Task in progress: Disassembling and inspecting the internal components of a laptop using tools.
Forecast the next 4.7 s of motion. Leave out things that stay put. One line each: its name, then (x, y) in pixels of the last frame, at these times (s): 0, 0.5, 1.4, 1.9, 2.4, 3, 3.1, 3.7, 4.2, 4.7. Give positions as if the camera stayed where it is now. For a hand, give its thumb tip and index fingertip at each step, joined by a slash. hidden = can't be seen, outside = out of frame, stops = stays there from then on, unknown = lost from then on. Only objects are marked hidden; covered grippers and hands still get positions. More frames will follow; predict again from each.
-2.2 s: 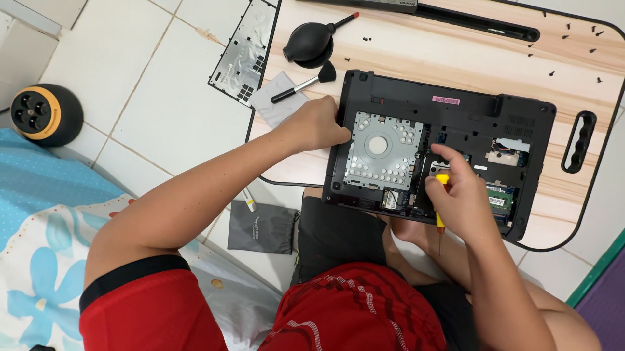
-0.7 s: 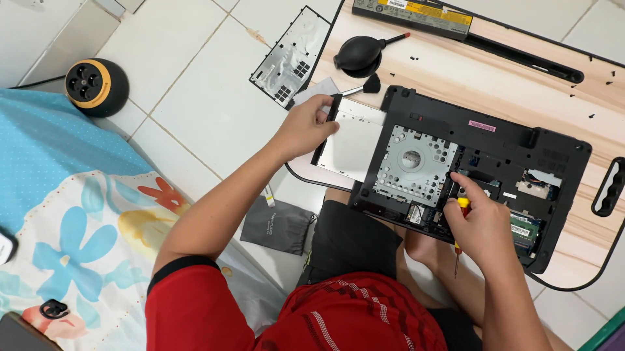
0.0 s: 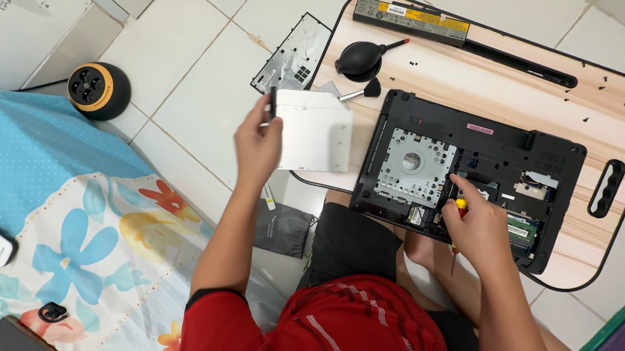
red and yellow screwdriver: (457, 234) (492, 246) (507, 241) (533, 257) (533, 254) (545, 206) (530, 180) (416, 135) stops
silver optical drive: (312, 131) (452, 179) (477, 182) (473, 189) stops
tiny black screw: (411, 63) (411, 63) (411, 63) hidden hidden hidden hidden (374, 134) stops
left hand: (277, 121)/(269, 95) (425, 162)/(414, 131) (457, 171)/(447, 137) (404, 55)/(410, 58) (406, 54)/(410, 58) (407, 51)/(407, 54) (385, 90)/(387, 90) (363, 134)/(367, 130) stops
right hand: (450, 203)/(453, 177) (482, 204)/(492, 184) (502, 204)/(517, 195) (539, 215)/(549, 201) (540, 213)/(549, 198) (594, 191)/(584, 188) (581, 163)/(578, 159) (429, 139)/(445, 126) stops

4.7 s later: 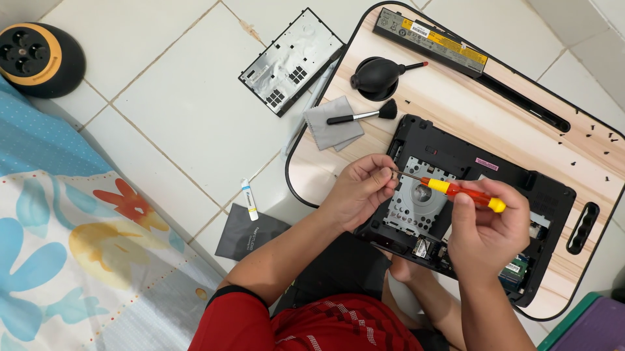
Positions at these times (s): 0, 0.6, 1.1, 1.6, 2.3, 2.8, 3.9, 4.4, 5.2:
red and yellow screwdriver: (449, 188) (446, 185) (450, 172) (450, 166) (451, 161) (436, 152) (409, 150) (408, 147) (412, 144)
tiny black screw: (394, 171) (393, 166) (396, 154) (400, 149) (401, 148) hidden hidden hidden hidden
left hand: (388, 170)/(392, 169) (387, 168)/(391, 164) (387, 158)/(395, 151) (386, 158)/(397, 147) (389, 160)/(399, 147) (374, 176)/(381, 161) (373, 183)/(378, 165) stops
right hand: (464, 194)/(484, 187) (455, 191)/(469, 186) (462, 177)/(473, 173) (460, 167)/(470, 161) (463, 162)/(472, 157) (442, 150)/(449, 135) (415, 150)/(415, 137) (405, 152)/(407, 135) (412, 145)/(404, 125)

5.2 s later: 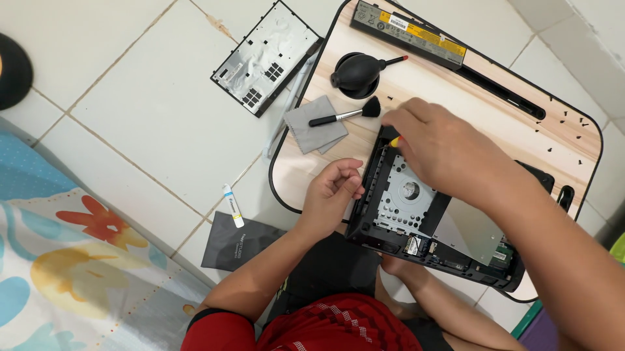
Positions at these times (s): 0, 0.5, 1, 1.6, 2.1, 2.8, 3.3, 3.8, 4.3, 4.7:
left hand: (357, 180)/(361, 165) (359, 181)/(360, 170) (360, 182)/(361, 172) (362, 181)/(366, 166) (370, 180)/(382, 160) (367, 183)/(379, 155) (367, 184)/(380, 155) (368, 184)/(381, 154) (365, 183)/(380, 158) (359, 182)/(371, 164)
right hand: (395, 143)/(386, 123) (396, 144)/(387, 122) (397, 143)/(400, 114) (391, 142)/(391, 111) (395, 147)/(384, 115) (395, 145)/(394, 121) (396, 143)/(385, 118) (391, 141)/(399, 123) (400, 134)/(398, 106) (406, 136)/(406, 106)

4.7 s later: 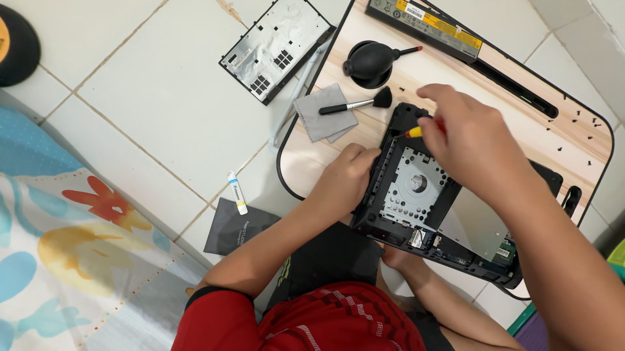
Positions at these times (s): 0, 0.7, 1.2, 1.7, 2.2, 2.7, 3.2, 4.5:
red and yellow screwdriver: (416, 132) (417, 160) (405, 165) (393, 165) (384, 164) (383, 163) (385, 164) hidden
left hand: (366, 169)/(379, 151) (366, 187)/(375, 173) (366, 189)/(376, 172) (363, 193)/(376, 173) stops
right hand: (419, 123)/(421, 92) (419, 155)/(423, 126) (409, 163)/(409, 135) (395, 176)/(389, 143) (390, 171)/(383, 140) (394, 174)/(371, 135) (396, 173)/(371, 136) (406, 176)/(393, 166)

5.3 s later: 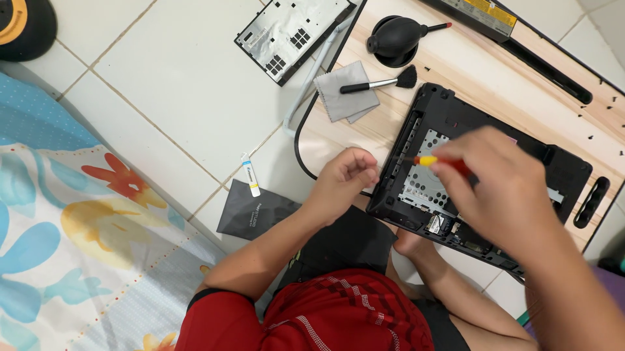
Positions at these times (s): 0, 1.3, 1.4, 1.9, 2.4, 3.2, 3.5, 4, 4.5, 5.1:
red and yellow screwdriver: (435, 162) (443, 201) (444, 199) (430, 189) (421, 185) (402, 182) (397, 179) stops
black laptop: (478, 181) (478, 181) (478, 181) (478, 181) (478, 181) (478, 181) (478, 181) (469, 181) (463, 182) (454, 181)
left hand: (374, 172)/(375, 165) (382, 185)/(379, 180) (383, 188)/(383, 180) (369, 190)/(375, 181) (367, 197)/(380, 182) (384, 208)/(378, 186) (386, 213)/(375, 187) (386, 212)/(375, 188) (384, 216)/(372, 197) (389, 225)/(374, 191)
right hand: (433, 165)/(441, 154) (441, 203)/(453, 191) (444, 202)/(455, 190) (430, 195)/(432, 178) (420, 191)/(419, 170) (402, 192)/(398, 166) (398, 192)/(390, 165) (396, 189)/(381, 161) (391, 190)/(382, 152) (397, 184)/(387, 149)

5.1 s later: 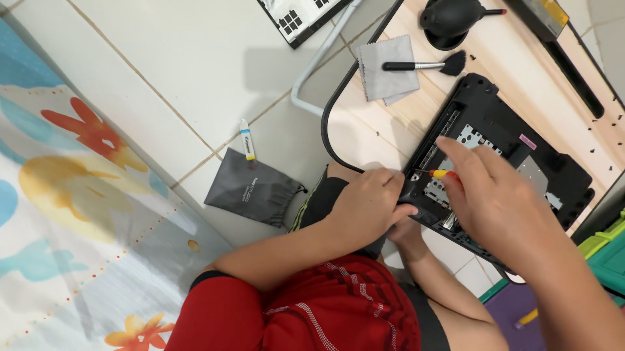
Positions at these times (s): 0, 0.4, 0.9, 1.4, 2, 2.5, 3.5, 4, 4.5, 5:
red and yellow screwdriver: (441, 174) (438, 177) (438, 175) (439, 174) (500, 174) (509, 150) (516, 69) (504, 57) (518, 61) (514, 67)
black laptop: (494, 180) (493, 183) (492, 183) (491, 181) (496, 179) (504, 180) (519, 180) (517, 173) (546, 173) (568, 162)
left hand: (413, 216)/(400, 179) (413, 214)/(404, 182) (413, 212)/(404, 180) (400, 208)/(392, 184) (421, 211)/(397, 181) (427, 193)/(413, 164) (431, 135)/(427, 126) (430, 134)/(424, 131) (431, 137)/(435, 124) (435, 137)/(442, 120)
right hand: (443, 178)/(444, 139) (446, 178)/(456, 139) (445, 175)/(454, 140) (442, 180)/(441, 146) (505, 173)/(516, 166) (520, 154)/(525, 150) (488, 129)/(472, 103) (464, 122)/(471, 83) (460, 132)/(487, 77) (457, 134)/(480, 87)

